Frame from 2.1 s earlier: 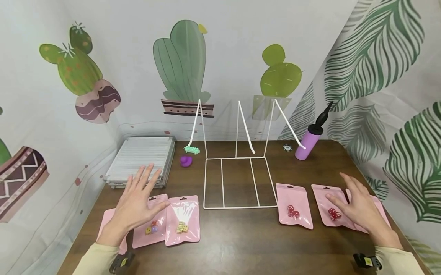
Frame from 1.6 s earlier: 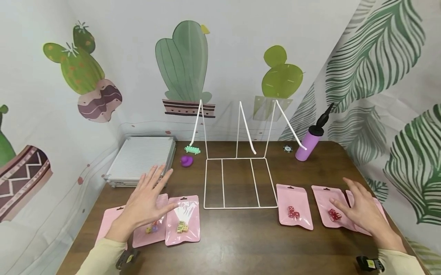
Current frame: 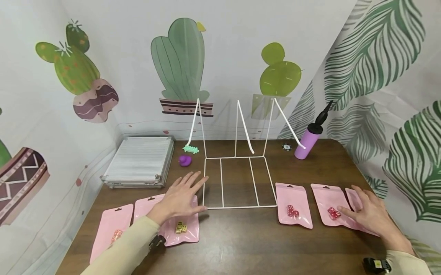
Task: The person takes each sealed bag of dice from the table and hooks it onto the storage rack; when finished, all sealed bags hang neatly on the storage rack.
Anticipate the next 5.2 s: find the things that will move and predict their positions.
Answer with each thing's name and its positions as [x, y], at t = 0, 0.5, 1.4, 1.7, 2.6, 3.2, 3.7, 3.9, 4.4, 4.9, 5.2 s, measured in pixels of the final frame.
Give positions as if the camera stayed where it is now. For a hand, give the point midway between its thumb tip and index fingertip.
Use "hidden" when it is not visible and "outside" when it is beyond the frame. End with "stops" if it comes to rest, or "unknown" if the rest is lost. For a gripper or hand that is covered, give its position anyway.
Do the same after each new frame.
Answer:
pink bag of yellow dice: [365, 212] [365, 212] [365, 212] [367, 214] [363, 212] [364, 211] [365, 207] [365, 204] [360, 198] [348, 190] [341, 188]
right hand: [347, 198] [349, 199] [355, 201] [362, 203] [364, 201] [370, 204] [372, 199] [373, 195] [366, 190] [353, 182] [347, 181]

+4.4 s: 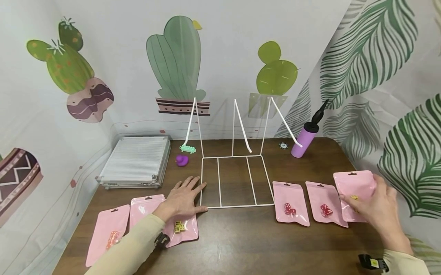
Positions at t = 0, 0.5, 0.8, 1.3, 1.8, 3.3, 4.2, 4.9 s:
pink bag of yellow dice: [356, 196] [344, 188] [338, 186] [325, 183] [309, 181] [302, 163] [277, 133] [270, 119]
right hand: [362, 188] [348, 180] [343, 178] [329, 177] [312, 176] [306, 161] [279, 127] [273, 113]

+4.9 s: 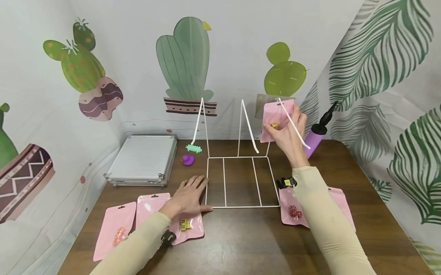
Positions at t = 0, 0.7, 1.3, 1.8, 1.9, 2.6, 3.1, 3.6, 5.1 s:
right hand: [281, 114] [287, 119] [295, 131] [302, 143] [304, 145] [316, 163] [325, 176] [332, 187] [337, 202]

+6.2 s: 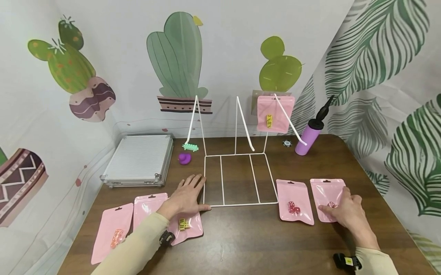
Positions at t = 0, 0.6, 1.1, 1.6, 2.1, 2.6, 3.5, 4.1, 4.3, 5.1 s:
pink bag of red dice: [329, 200] [330, 200] [334, 195] [330, 190] [325, 184] [320, 180] [309, 177] [309, 172] [306, 169] [302, 165]
right hand: [336, 197] [338, 198] [343, 192] [338, 186] [333, 181] [327, 178] [317, 177] [319, 170] [317, 167] [310, 163]

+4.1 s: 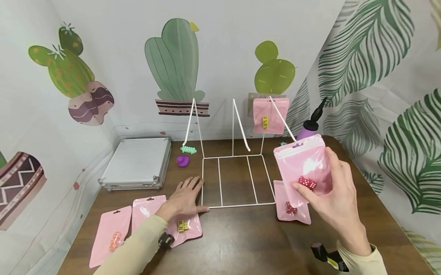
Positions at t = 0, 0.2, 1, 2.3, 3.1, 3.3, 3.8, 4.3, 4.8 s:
pink bag of red dice: [303, 170] [301, 168] [297, 164] [269, 119] stops
right hand: [313, 168] [311, 166] [305, 162] [277, 118] [283, 138] [286, 147] [292, 164] [295, 179] [295, 188]

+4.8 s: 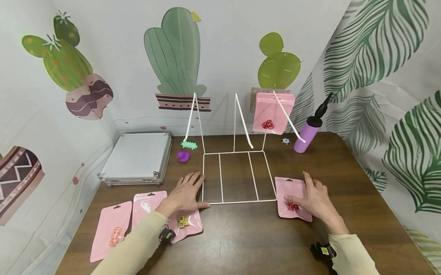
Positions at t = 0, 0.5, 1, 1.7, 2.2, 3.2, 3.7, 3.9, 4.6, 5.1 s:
pink bag of red dice: [293, 199] [293, 199] [291, 198] [289, 198] [290, 196] [288, 191] [280, 184] [277, 181] [262, 175] [263, 179]
right hand: [297, 186] [297, 190] [297, 193] [296, 193] [296, 192] [294, 184] [288, 177] [283, 173] [270, 168] [272, 172]

